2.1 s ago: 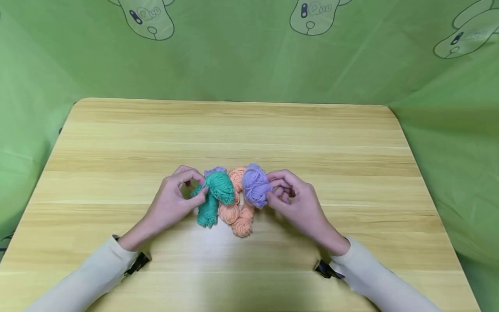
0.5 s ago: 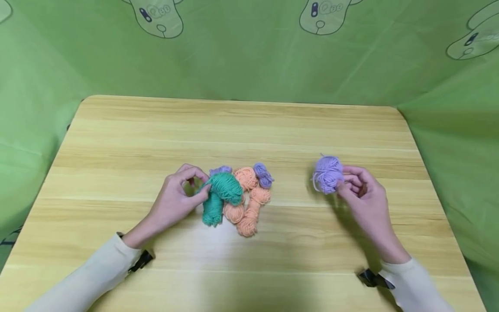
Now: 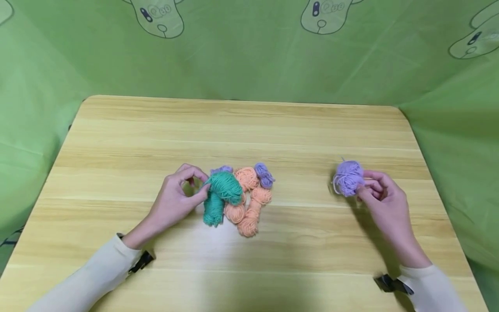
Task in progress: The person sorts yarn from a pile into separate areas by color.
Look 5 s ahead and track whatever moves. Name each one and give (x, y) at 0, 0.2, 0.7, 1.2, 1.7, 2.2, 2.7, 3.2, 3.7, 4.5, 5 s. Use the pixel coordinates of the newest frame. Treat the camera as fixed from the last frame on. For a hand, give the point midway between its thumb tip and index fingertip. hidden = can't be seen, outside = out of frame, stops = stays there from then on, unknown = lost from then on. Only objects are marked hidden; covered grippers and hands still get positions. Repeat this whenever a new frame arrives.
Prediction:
plump green yarn skein: (225, 187) (225, 187) (224, 186) (222, 184) (220, 181) (217, 178) (211, 174) (201, 172) (191, 169) (174, 169) (160, 169)
left hand: (221, 187) (221, 187) (220, 186) (219, 184) (217, 183) (214, 180) (207, 176) (198, 175) (188, 173) (171, 172) (158, 174)
right hand: (368, 181) (371, 183) (378, 183) (375, 186) (375, 184) (378, 182) (373, 175) (359, 168) (333, 168) (306, 171) (295, 173)

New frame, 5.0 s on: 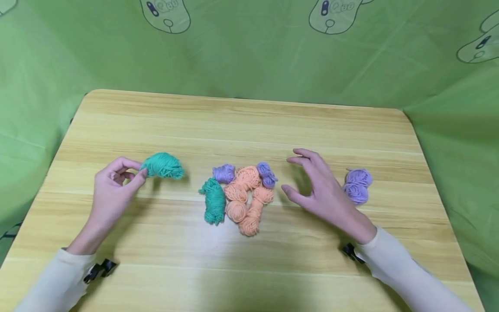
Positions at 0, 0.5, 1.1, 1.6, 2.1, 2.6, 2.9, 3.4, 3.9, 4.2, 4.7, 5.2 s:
plump green yarn skein: (163, 166) (152, 168) (143, 171) (133, 174) (132, 178) (135, 180) stops
small blue-violet yarn skein: (267, 175) (267, 175) (267, 175) (267, 174) (269, 172) (270, 173) (271, 173) (273, 172) (280, 166) (288, 163) (306, 158) (327, 159)
left hand: (160, 171) (149, 173) (140, 176) (132, 181) (130, 183) (132, 187) (129, 185) (123, 176) (143, 172) (159, 172) (180, 172) (200, 175)
right hand: (297, 173) (287, 177) (278, 177) (275, 175) (278, 173) (281, 174) (282, 175) (285, 173) (293, 166) (300, 163) (319, 157) (341, 160)

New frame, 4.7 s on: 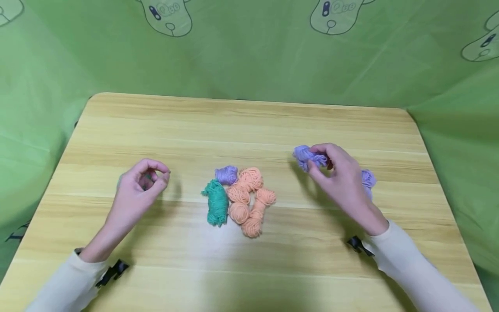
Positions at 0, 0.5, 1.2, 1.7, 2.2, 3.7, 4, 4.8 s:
small blue-violet yarn skein: (309, 159) (329, 160) (366, 173) (385, 184) (389, 191) (378, 194) stops
slim green yarn skein: (217, 203) (217, 203) (217, 203) (217, 203) (216, 203) (215, 206) (211, 204) (195, 197)
left hand: (183, 174) (202, 176) (219, 189) (223, 192) (225, 192) (224, 203) (219, 202) (202, 197)
right hand: (321, 158) (344, 161) (381, 174) (398, 186) (403, 194) (395, 194) (393, 191) (373, 174)

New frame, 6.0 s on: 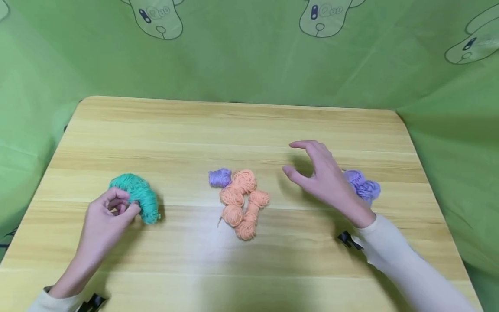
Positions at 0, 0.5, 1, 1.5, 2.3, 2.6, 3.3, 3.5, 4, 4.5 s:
slim green yarn skein: (145, 203) (132, 208) (124, 211) (119, 210) (124, 206) (123, 206) (129, 203) stops
small lilac yarn bundle: (220, 178) (220, 178) (220, 178) (220, 178) (220, 177) (219, 176) (219, 175) (219, 176) (219, 173) (227, 165)
left hand: (151, 202) (140, 211) (131, 215) (127, 214) (129, 212) (125, 211) (117, 202) (120, 202) (132, 197) (160, 190)
right hand: (299, 157) (269, 164) (248, 167) (238, 173) (234, 177) (233, 176) (236, 177) (237, 177) (238, 175) (247, 169)

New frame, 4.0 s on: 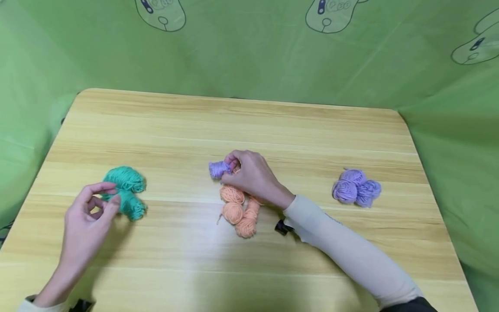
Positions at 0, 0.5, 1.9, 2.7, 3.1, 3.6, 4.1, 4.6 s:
small lilac yarn bundle: (220, 169) (228, 162) (290, 162) (351, 175) (366, 184) (362, 188) stops
thick peach yarn skein: (232, 192) (232, 192) (232, 192) (232, 192) (232, 192) (246, 176) (244, 177) (240, 170)
left hand: (132, 192) (160, 185) (219, 177) (236, 181) (243, 183) (243, 188) (240, 189) (235, 181)
right hand: (239, 172) (248, 166) (307, 167) (367, 182) (381, 190) (377, 195) (378, 193) (376, 188)

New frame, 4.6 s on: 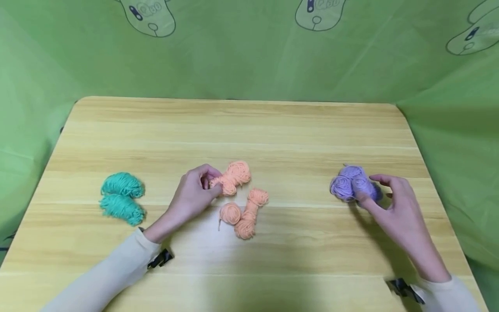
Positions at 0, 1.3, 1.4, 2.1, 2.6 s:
thick peach yarn skein: (232, 178) (228, 152) (228, 150) (231, 140) (232, 135)
left hand: (233, 184) (230, 157) (229, 154) (232, 144) (233, 139)
right hand: (376, 185) (323, 174) (316, 176) (273, 206) (265, 217)

